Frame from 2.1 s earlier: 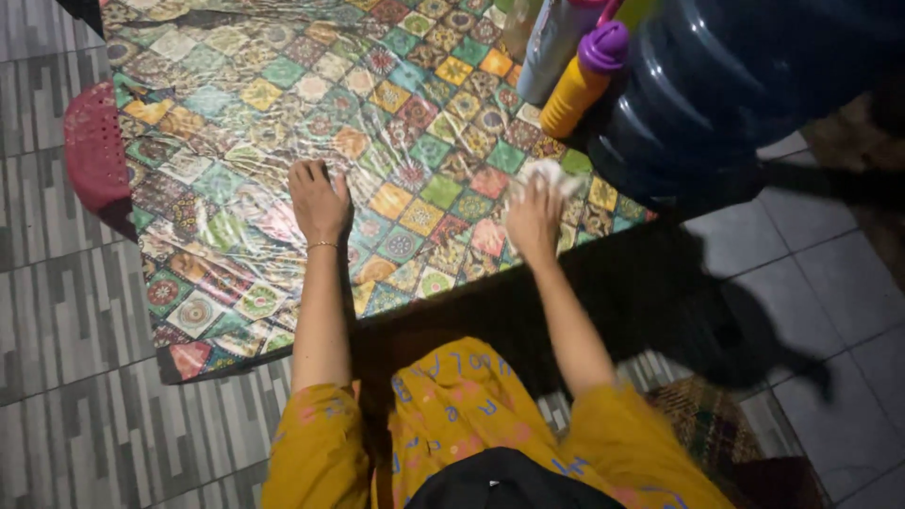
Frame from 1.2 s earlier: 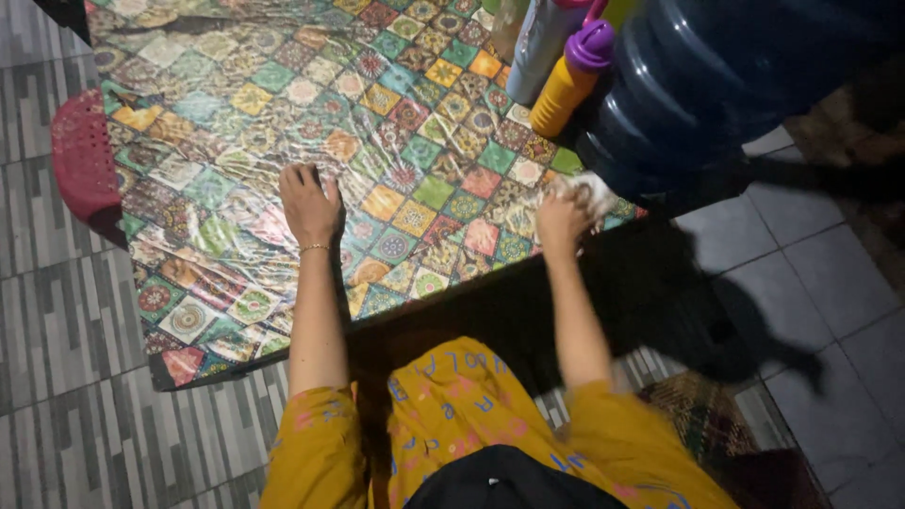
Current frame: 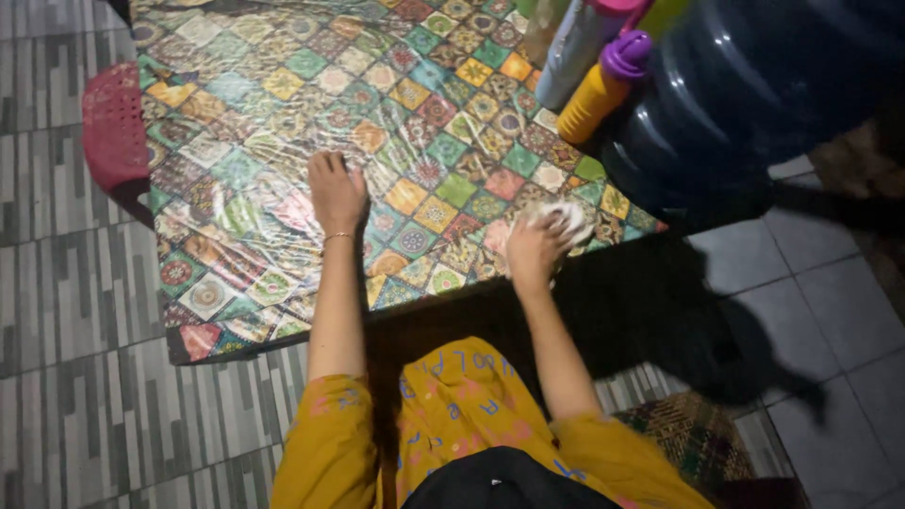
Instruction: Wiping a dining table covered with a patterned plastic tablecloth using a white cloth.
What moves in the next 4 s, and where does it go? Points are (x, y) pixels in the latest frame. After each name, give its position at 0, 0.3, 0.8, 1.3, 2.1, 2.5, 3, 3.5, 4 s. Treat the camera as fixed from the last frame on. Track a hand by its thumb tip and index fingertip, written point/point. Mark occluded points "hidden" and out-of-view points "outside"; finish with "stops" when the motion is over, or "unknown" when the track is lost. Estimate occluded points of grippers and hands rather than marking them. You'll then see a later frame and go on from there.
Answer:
white cloth: (559, 223) (464, 181) (448, 214) (476, 181) (445, 173) (433, 113) (383, 135) (438, 179) (427, 138)
left hand: (358, 167)/(339, 157) (354, 166)/(335, 153) (351, 165)/(328, 154) (346, 166)/(323, 156) (344, 168)/(320, 151) (346, 164)/(322, 153) (349, 165)/(327, 153) (362, 167)/(335, 146) (339, 222)/(305, 197)
right hand: (519, 222)/(542, 215) (438, 200)/(459, 177) (421, 239)/(434, 213) (445, 197)/(463, 172) (420, 197)/(431, 172) (409, 140)/(414, 123) (363, 169)/(368, 138) (417, 211)/(416, 200) (405, 168)/(416, 136)

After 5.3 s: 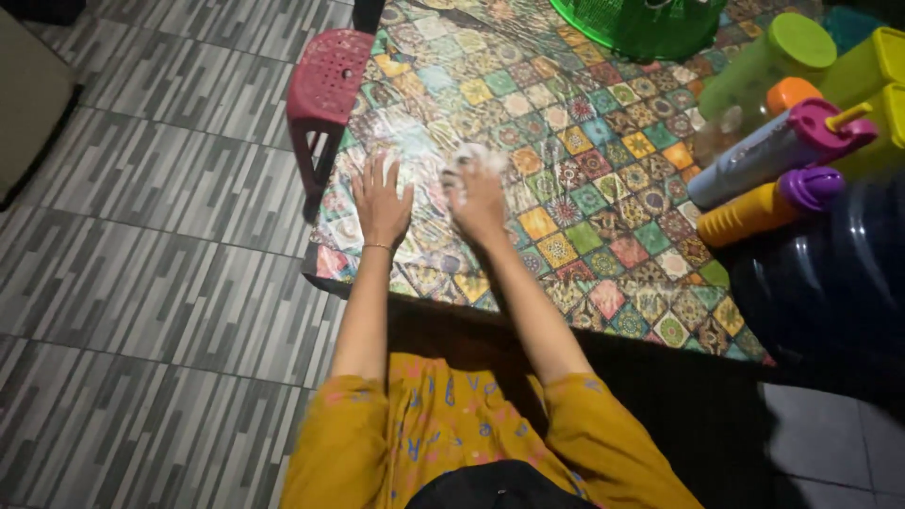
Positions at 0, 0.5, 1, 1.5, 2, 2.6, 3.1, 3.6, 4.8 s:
white cloth: (475, 163) (428, 200) (446, 219) (515, 199) (534, 187) (558, 207) (555, 241) (611, 265) (687, 264)
left hand: (412, 186)/(395, 160) (377, 191)/(353, 164) (385, 182)/(361, 157) (405, 167)/(386, 144) (412, 170)/(390, 145) (497, 218)/(492, 189) (499, 214)/(486, 184) (523, 217)/(516, 188) (542, 227)/(546, 199)
right hand: (448, 191)/(458, 164) (405, 235)/(407, 202) (424, 251)/(436, 214) (487, 219)/(504, 195) (502, 205)/(520, 181) (529, 224)/(547, 204) (524, 261)/(548, 241) (573, 274)/(584, 263) (648, 263)/(673, 255)

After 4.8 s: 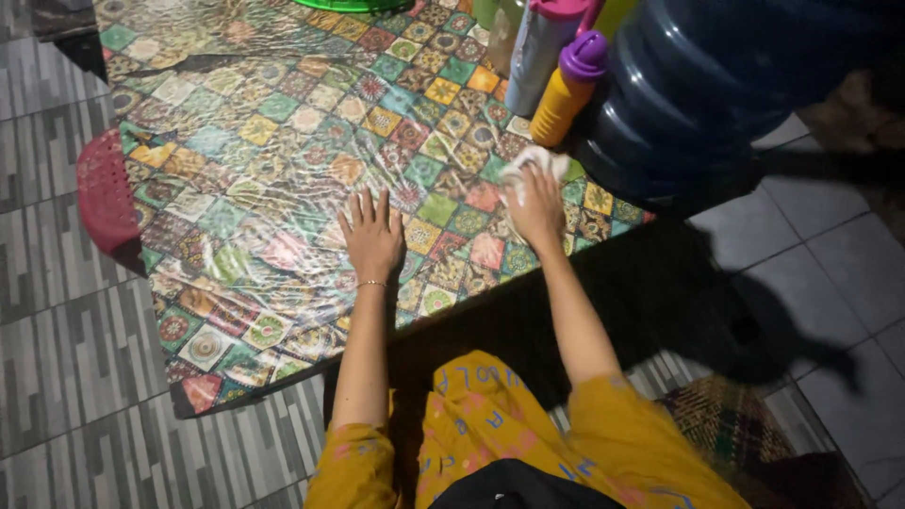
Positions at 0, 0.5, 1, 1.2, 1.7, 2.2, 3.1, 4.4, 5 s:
white cloth: (536, 167) (508, 161) (524, 195) (544, 161) (530, 209) (559, 193) (487, 185) (415, 139) (396, 138)
left hand: (396, 214)/(383, 187) (399, 212)/(386, 185) (457, 215)/(449, 186) (465, 215)/(457, 184) (466, 218)/(456, 187) (466, 218)/(456, 188) (354, 210)/(329, 188) (363, 214)/(339, 192) (365, 214)/(339, 192)
right hand: (504, 187)/(522, 164) (479, 188)/(487, 170) (499, 218)/(517, 195) (518, 187)/(516, 180) (506, 225)/(526, 203) (526, 206)/(550, 187) (466, 203)/(486, 176) (410, 173)/(405, 158) (392, 171)/(388, 146)

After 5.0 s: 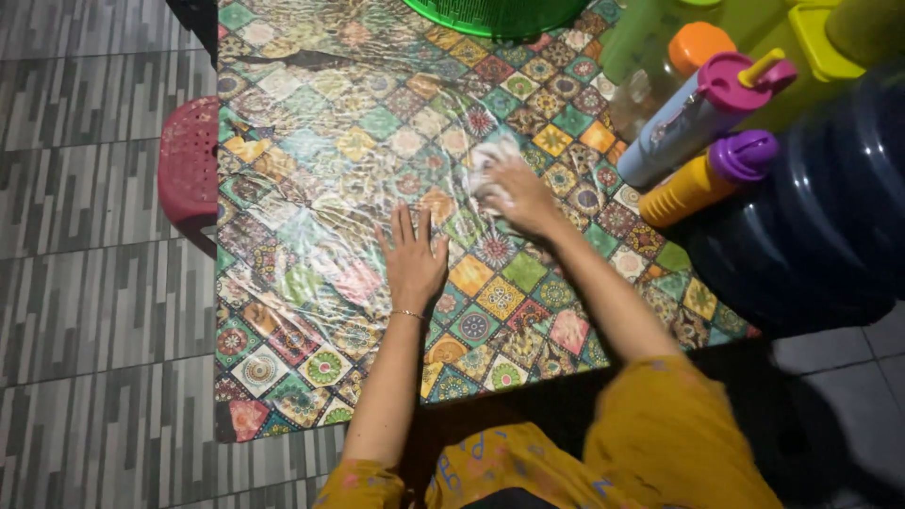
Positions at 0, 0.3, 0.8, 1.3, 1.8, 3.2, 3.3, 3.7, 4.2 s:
white cloth: (493, 161) (512, 127) (507, 127) (512, 121) (513, 119) (501, 117) (503, 105) (501, 117) (489, 116)
right hand: (481, 195)/(482, 168) (494, 157)/(498, 134) (487, 160)/(494, 134) (488, 152)/(496, 128) (490, 149)/(497, 126) (487, 148)/(491, 124) (484, 133)/(494, 105) (488, 149)/(488, 122) (478, 147)/(474, 135)

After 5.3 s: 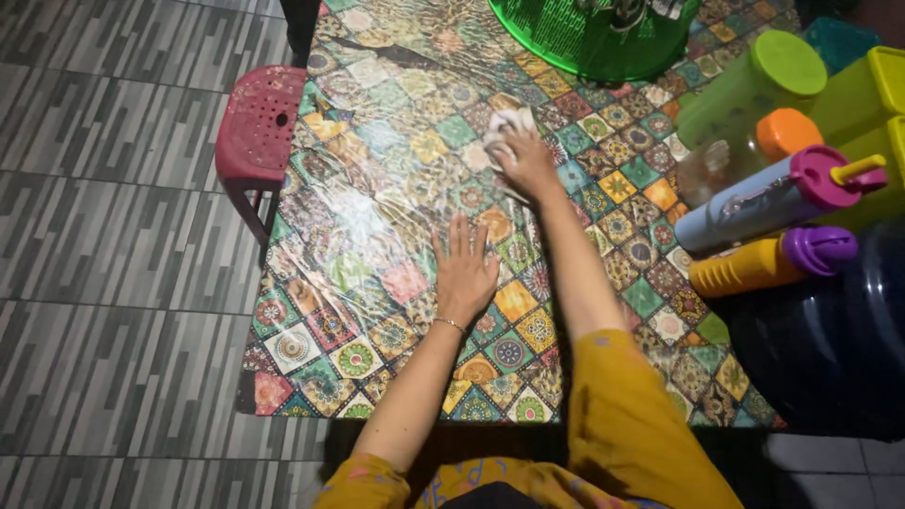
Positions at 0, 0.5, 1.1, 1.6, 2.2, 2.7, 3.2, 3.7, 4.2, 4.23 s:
white cloth: (508, 131) (497, 131) (492, 157) (488, 167) (500, 170) (488, 165) (471, 160) (455, 146) (440, 131) (437, 128)
left hand: (496, 255)/(481, 221) (496, 255)/(480, 220) (496, 255)/(479, 221) (492, 252)/(474, 221) (395, 203)/(378, 174) (394, 197)/(376, 172) stops
right hand: (492, 154)/(490, 142) (491, 156)/(494, 137) (489, 184)/(483, 153) (491, 197)/(479, 183) (497, 204)/(490, 177) (481, 193)/(471, 174) (467, 184)/(458, 161) (449, 170)/(443, 145) (437, 155)/(434, 131) (432, 155)/(430, 131)

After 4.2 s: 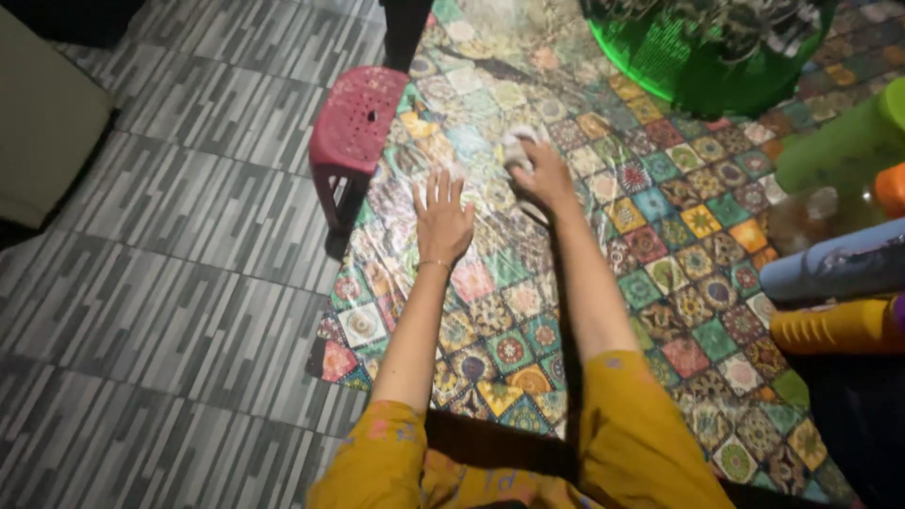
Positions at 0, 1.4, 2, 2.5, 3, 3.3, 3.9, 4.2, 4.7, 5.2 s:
white cloth: (523, 148) (468, 164) (449, 159) (458, 154) (581, 173) (542, 243) (533, 219) (525, 227) (504, 217) (492, 214)
left hand: (473, 204)/(459, 179) (447, 198)/(415, 164) (447, 193)/(415, 163) (452, 196)/(421, 164) stops
right hand: (514, 174)/(515, 151) (465, 194)/(457, 174) (445, 178)/(438, 154) (455, 183)/(448, 157) (554, 192)/(573, 163) (544, 267)/(537, 240) (524, 237)/(519, 213) (526, 252)/(517, 231) (501, 244)/(493, 216) (483, 246)/(480, 219)

